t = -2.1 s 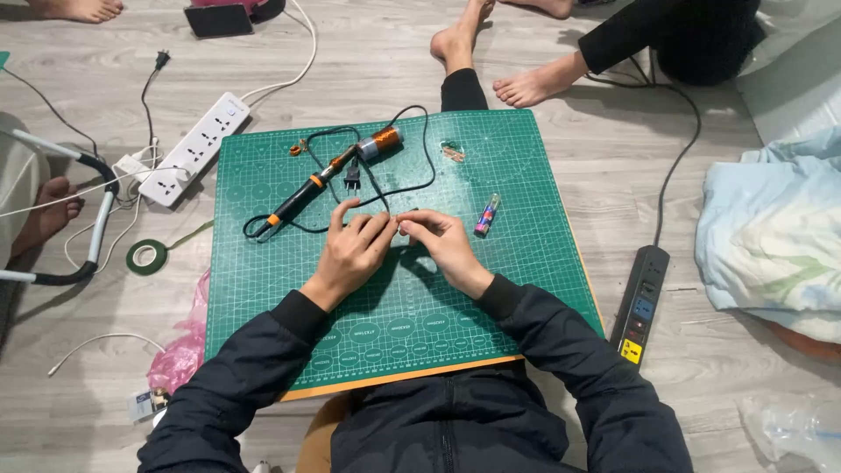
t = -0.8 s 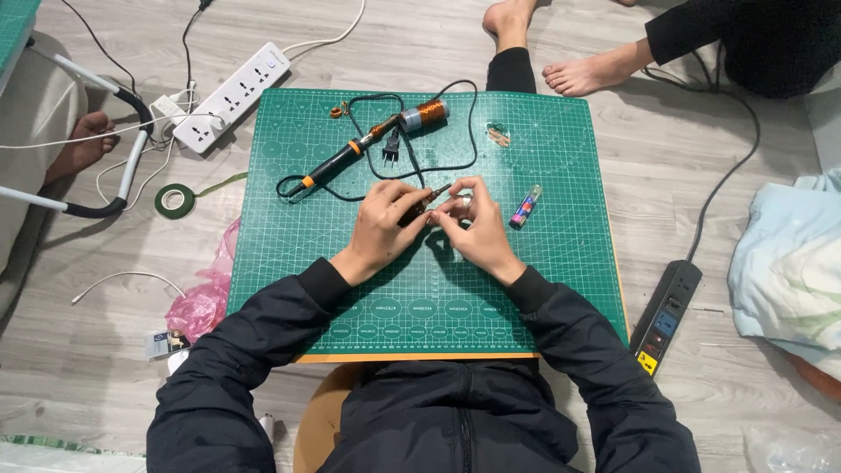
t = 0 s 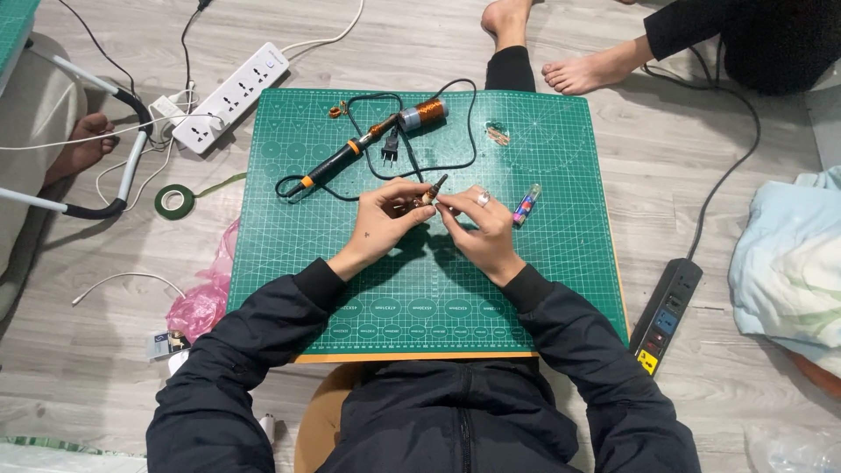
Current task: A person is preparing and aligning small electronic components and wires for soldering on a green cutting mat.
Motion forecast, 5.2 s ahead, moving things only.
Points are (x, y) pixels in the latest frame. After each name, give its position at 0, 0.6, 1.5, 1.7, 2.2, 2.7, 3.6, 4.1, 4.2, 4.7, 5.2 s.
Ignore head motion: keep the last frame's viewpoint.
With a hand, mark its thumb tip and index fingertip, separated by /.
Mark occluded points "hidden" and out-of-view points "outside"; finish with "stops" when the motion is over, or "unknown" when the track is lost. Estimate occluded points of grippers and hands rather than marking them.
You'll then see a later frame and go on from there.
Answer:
brown-handled screwdriver with copper wire winding: (419, 202) (420, 202) (422, 206) (422, 203) (424, 204) (431, 200) (430, 206) (432, 204) (428, 210) (437, 205) (435, 204)
left hand: (435, 208)/(430, 184) (436, 206)/(429, 181) (417, 191)/(430, 182) (437, 214)/(431, 187) (436, 207)/(435, 182) (434, 202)/(435, 190) (446, 223)/(437, 197) (443, 214)/(440, 195) (448, 225)/(432, 198) (432, 201)/(448, 193) (431, 202)/(444, 195)

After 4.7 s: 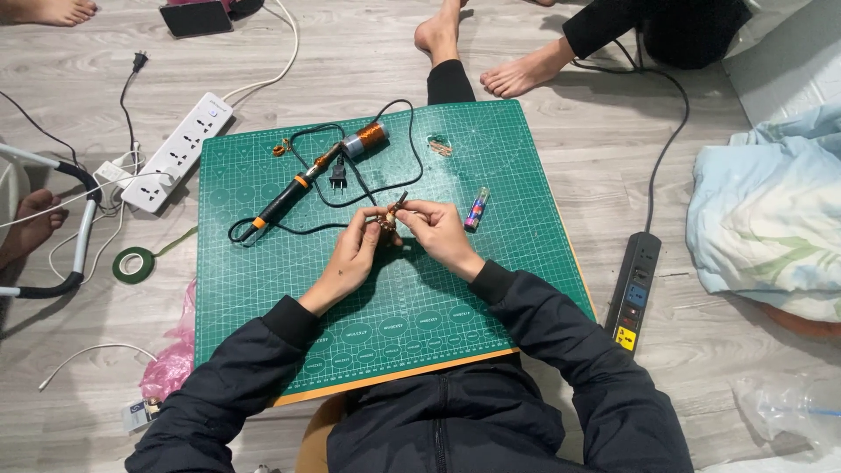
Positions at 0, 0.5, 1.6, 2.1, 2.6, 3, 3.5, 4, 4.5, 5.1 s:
left hand: (380, 222)/(395, 211) (381, 223)/(393, 213) (392, 234)/(383, 207) (370, 221)/(383, 207) (386, 229)/(381, 211) (378, 221)/(390, 210) (381, 223)/(387, 211) (390, 229)/(384, 211) (392, 234)/(380, 209) (396, 237)/(385, 204)

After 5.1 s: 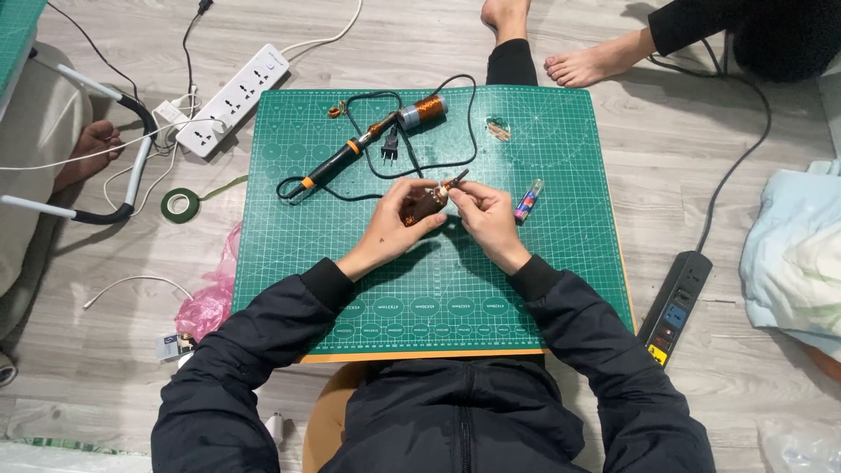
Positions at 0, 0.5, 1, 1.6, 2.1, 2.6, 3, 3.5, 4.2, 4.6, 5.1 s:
left hand: (445, 217)/(437, 181) (433, 202)/(427, 188) (430, 200)/(426, 184) (428, 196)/(443, 191) (426, 195)/(441, 188) (431, 200)/(436, 191) (446, 217)/(438, 191) (432, 205)/(447, 194) (436, 201)/(447, 183) (425, 197)/(438, 180) (418, 184)/(435, 180)
right hand: (455, 191)/(447, 180) (456, 191)/(442, 177) (459, 190)/(442, 176) (453, 191)/(440, 180) (451, 193)/(436, 187) (455, 193)/(442, 187) (452, 193)/(440, 186) (454, 190)/(439, 179) (452, 191)/(440, 187) (454, 190)/(443, 190) (449, 194)/(440, 198)

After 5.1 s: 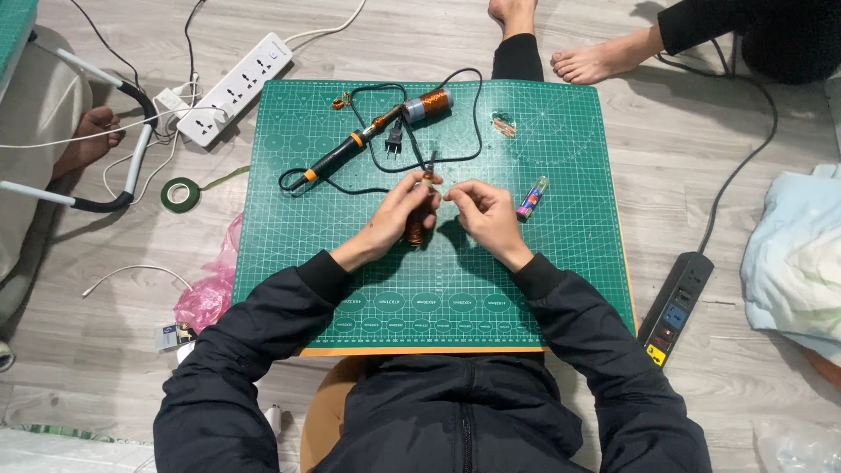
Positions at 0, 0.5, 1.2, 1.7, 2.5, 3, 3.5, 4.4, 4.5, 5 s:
brown-handled screwdriver with copper wire winding: (423, 201) (381, 181) (318, 150) (308, 149) (277, 138) (314, 148) (315, 156) (401, 199) (399, 197) (420, 219)
left hand: (422, 182)/(439, 178) (367, 140)/(386, 156) (289, 121)/(316, 129) (280, 122)/(298, 129) (256, 105)/(273, 113) (313, 123)/(322, 145) (316, 128)/(325, 150) (401, 181)/(414, 199) (400, 182)/(415, 199) (436, 218)/(435, 215)
right hand: (453, 192)/(444, 196) (424, 229)/(425, 240) (495, 199)/(517, 216) (652, 190)/(655, 204) (738, 308)/(726, 312) (796, 202)/(798, 231) (690, 191)/(689, 206) (430, 200)/(422, 204) (437, 200)/(426, 200) (444, 207)/(439, 211)

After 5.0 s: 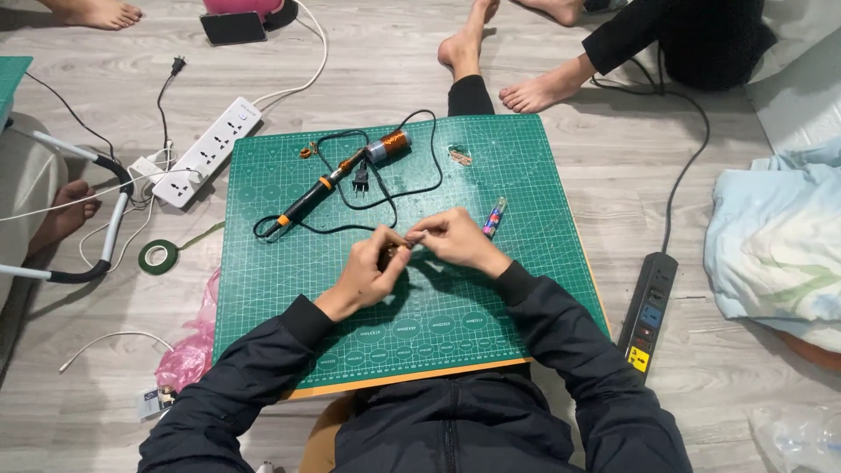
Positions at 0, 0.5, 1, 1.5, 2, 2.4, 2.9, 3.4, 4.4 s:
brown-handled screwdriver with copper wire winding: (392, 251) (401, 261) (384, 239) (383, 242) (380, 235) (392, 238) (394, 241) (402, 252) (382, 236)
left hand: (406, 249)/(405, 246) (417, 261)/(410, 246) (399, 232)/(394, 228) (399, 236)/(395, 229) (395, 232)/(390, 222) (399, 240)/(400, 226) (398, 240)/(399, 231) (405, 251)/(410, 244) (394, 234)/(392, 223)

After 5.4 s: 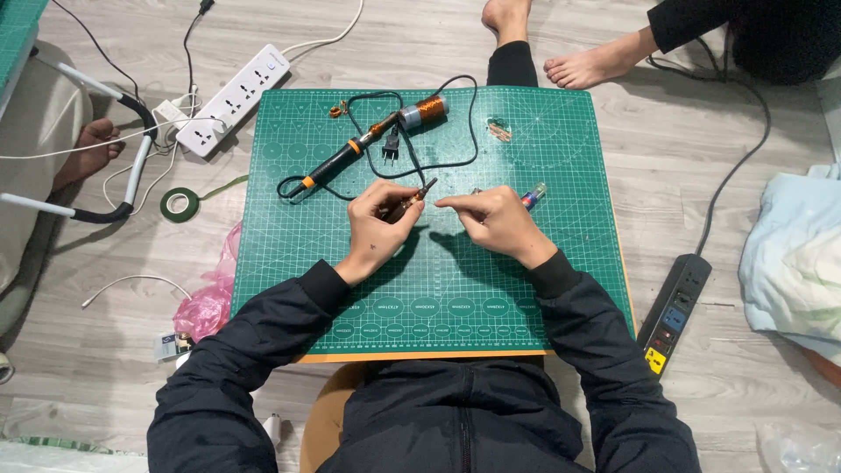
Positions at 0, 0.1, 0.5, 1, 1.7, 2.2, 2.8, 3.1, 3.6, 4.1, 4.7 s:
brown-handled screwdriver with copper wire winding: (405, 205) (404, 205) (403, 202) (408, 208) (427, 235) (414, 207) (425, 235) (428, 237) (423, 224) (413, 206) (429, 235)
left hand: (418, 202)/(416, 189) (418, 202)/(415, 188) (417, 200)/(416, 188) (423, 205)/(419, 190) (441, 237)/(441, 226) (428, 210)/(426, 195) (445, 241)/(446, 234) (445, 244)/(443, 227) (435, 225)/(438, 218) (427, 210)/(422, 197) (444, 245)/(441, 207)
right hand: (462, 206)/(436, 203) (462, 207)/(436, 204) (461, 207)/(435, 204) (459, 203)/(437, 200) (445, 211)/(445, 210) (451, 207)/(440, 211) (454, 220)/(446, 218) (449, 213)/(445, 211) (445, 210)/(439, 206) (453, 210)/(437, 208) (447, 209)/(450, 211)

